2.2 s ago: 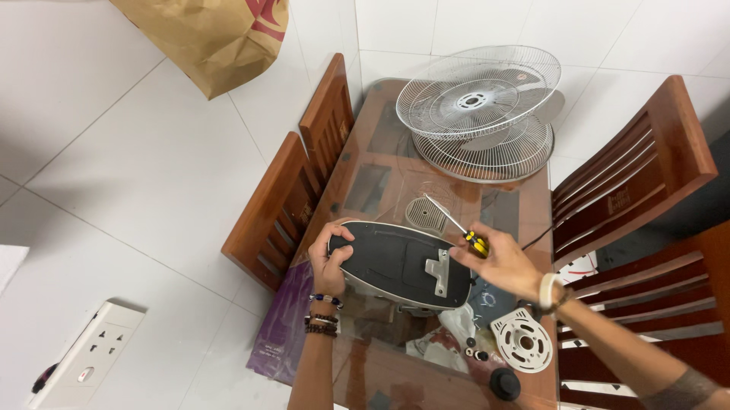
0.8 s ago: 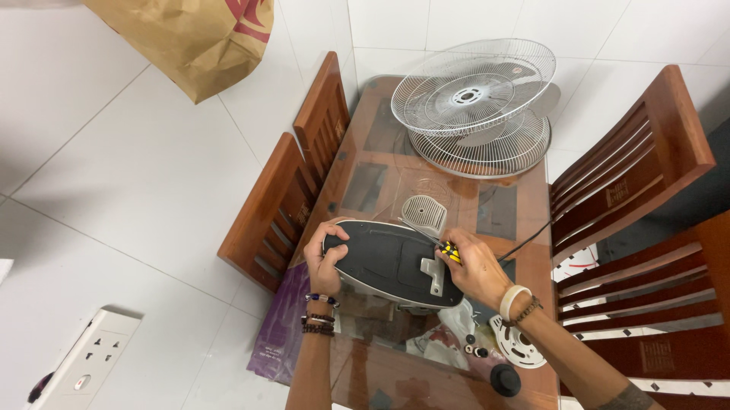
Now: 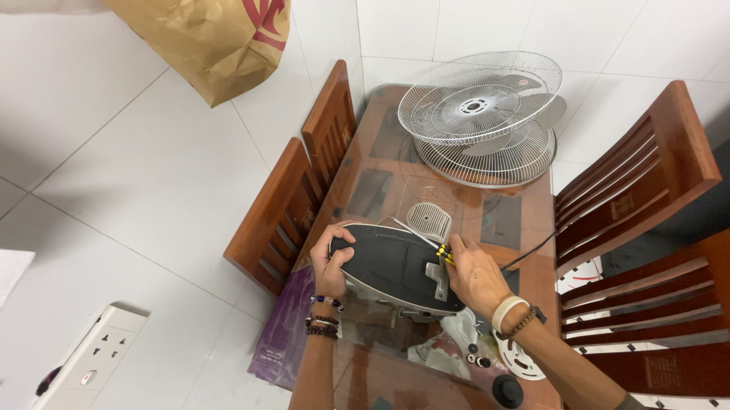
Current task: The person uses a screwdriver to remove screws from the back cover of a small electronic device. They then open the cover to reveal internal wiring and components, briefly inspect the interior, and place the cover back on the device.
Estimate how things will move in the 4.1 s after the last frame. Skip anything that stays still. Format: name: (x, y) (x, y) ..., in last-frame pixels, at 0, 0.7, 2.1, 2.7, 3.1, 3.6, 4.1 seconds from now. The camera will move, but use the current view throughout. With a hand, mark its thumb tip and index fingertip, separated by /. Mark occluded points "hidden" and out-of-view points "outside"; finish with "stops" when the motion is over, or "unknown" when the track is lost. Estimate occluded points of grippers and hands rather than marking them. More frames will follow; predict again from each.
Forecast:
yellow and black screwdriver: (439, 249) (444, 250) (505, 321) (503, 321) (484, 345) (490, 347) (458, 338)
right hand: (448, 261)/(450, 247) (443, 255)/(453, 248) (484, 329)/(490, 328) (482, 331)/(491, 335) (474, 365)/(484, 361) (482, 352)/(489, 360) (456, 331)/(475, 345)

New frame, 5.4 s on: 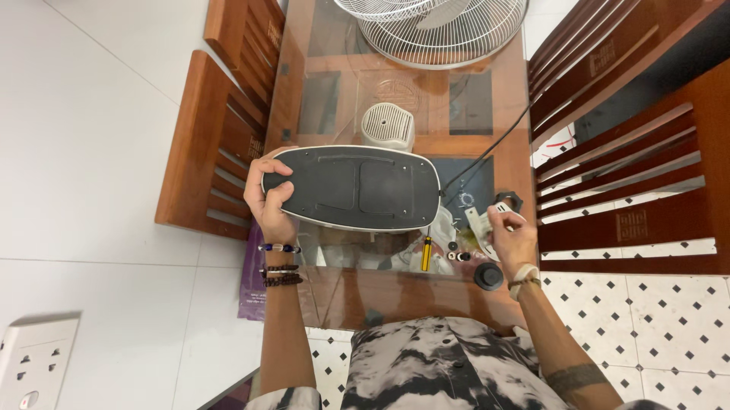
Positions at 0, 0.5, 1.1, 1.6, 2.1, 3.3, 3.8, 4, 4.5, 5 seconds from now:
metal mounting bracket: (479, 227) (454, 237) stops
black oval back cover: (352, 188) (350, 189) (336, 197) (339, 195) (339, 198) (330, 203) (337, 197) (336, 199) (340, 192) (341, 187)
white fan base housing: (352, 191) (350, 193) (341, 202) (344, 201) (345, 204) (344, 203) (356, 202) (360, 201) (358, 201) (354, 197)
left hand: (288, 190)/(285, 172) (284, 186)/(283, 173) (230, 181)/(257, 150) (227, 184)/(268, 153) (231, 183)/(271, 161) (223, 187)/(264, 155) (245, 177)/(271, 157) (284, 168)/(266, 159) (274, 168)/(271, 158) (262, 213)/(282, 171)
right hand: (490, 209)/(489, 222) (475, 209)/(483, 212) (285, 183)/(265, 178) (264, 201)/(256, 195) (260, 173)/(262, 163) (253, 208)/(252, 201) (238, 218)/(245, 198) (227, 218)/(225, 200) (225, 211)/(247, 202) (218, 208)/(260, 195)

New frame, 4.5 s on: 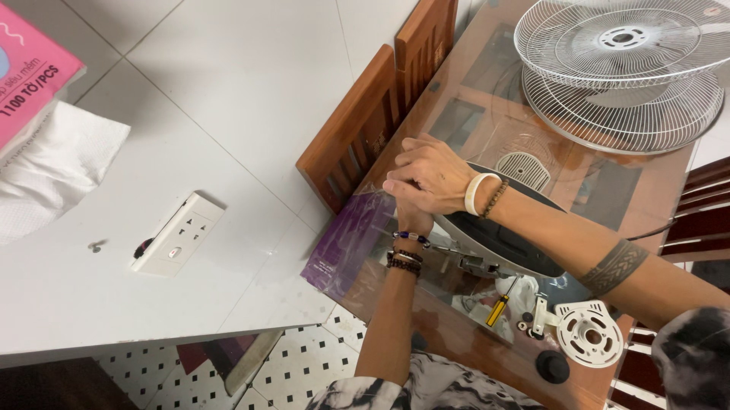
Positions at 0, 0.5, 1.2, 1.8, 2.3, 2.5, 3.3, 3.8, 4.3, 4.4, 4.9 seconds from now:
black oval back cover: (494, 222) (501, 217) (500, 222) (522, 222) (599, 216) (634, 229) (605, 307) (553, 320) (537, 328) (531, 332) (518, 332)
white fan base housing: (484, 237) (488, 232) (490, 235) (486, 230) (488, 225) (493, 230) (478, 232) (473, 227) (481, 227) stops
left hand: (428, 173)/(425, 163) (404, 204)/(431, 178) (445, 208)/(440, 173) (442, 213)/(425, 166) (441, 214)/(428, 168) (446, 220)/(437, 169) (419, 214)/(436, 189) (417, 206)/(434, 183) (427, 209)/(427, 171) (426, 206)/(442, 177) (430, 211)/(425, 167)
right hand: (390, 188)/(402, 189) (389, 182)/(416, 189) (397, 211)/(426, 193) (428, 162)/(458, 165) (570, 120)/(587, 151) (663, 127)/(655, 173) (691, 241)/(668, 278) (616, 267)/(605, 294) (606, 286)/(595, 302) (597, 284)/(595, 294) (569, 298)/(572, 300)

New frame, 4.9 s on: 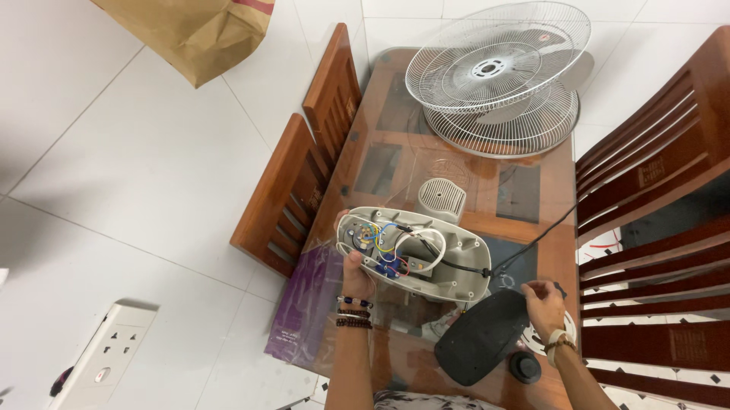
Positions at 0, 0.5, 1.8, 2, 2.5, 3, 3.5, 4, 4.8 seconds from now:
left hand: (357, 253)/(348, 211) (356, 248)/(338, 210) (388, 304)/(365, 220) stops
right hand: (525, 286)/(530, 286) (491, 258)/(498, 254) (440, 258)/(432, 237) (403, 256)/(387, 228) (391, 258)/(385, 248) (386, 262)/(380, 254) (386, 264)/(390, 245) (401, 247)/(404, 242) (402, 275)/(396, 259)

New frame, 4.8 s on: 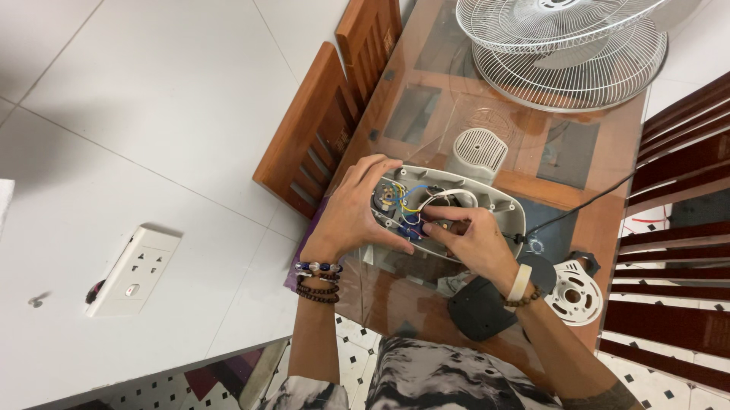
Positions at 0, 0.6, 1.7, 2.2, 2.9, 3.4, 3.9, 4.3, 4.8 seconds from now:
right hand: (427, 229)/(423, 212) (407, 225)/(414, 220) (432, 224)/(432, 210) (474, 212)/(474, 203) (471, 235)/(473, 220) (467, 239)/(466, 232) (474, 228)/(475, 227) (499, 207)/(507, 222) (587, 236)/(590, 239)

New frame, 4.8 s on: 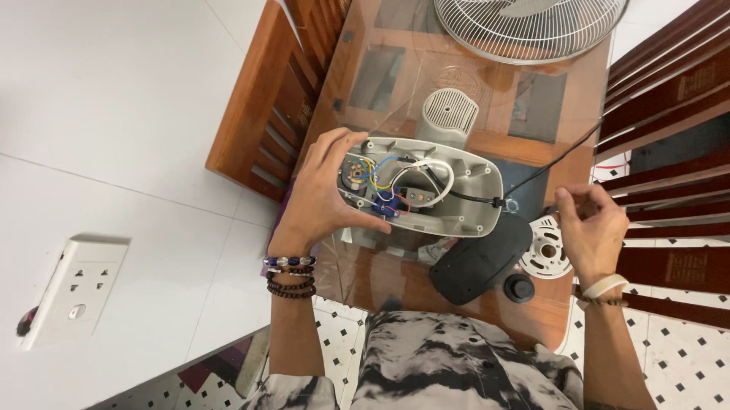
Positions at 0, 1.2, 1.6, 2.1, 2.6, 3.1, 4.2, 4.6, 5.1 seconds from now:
black oval back cover: (482, 259) (557, 238) (564, 234) (612, 220) (540, 177) (409, 181) (403, 189) (409, 185) (405, 181)
white fan base housing: (420, 187) (425, 181) (425, 182) (424, 182) (418, 184) (407, 187) (405, 192) (408, 190) (404, 185)
left hand: (390, 234)/(365, 137) (396, 230)/(367, 133) (395, 231)/(368, 132) (393, 231)/(364, 133) (391, 229)/(347, 127) (380, 225)/(322, 117) (382, 224)/(348, 149) (381, 223)/(348, 154) (376, 221)/(342, 153)
right hand: (561, 188)/(563, 191) (589, 247)/(588, 249) (599, 243)/(595, 245) (661, 221)/(646, 230) (563, 128)/(556, 117) (407, 129)/(391, 122) (405, 133)/(393, 125) (402, 143)/(394, 127) (504, 209)/(500, 187)

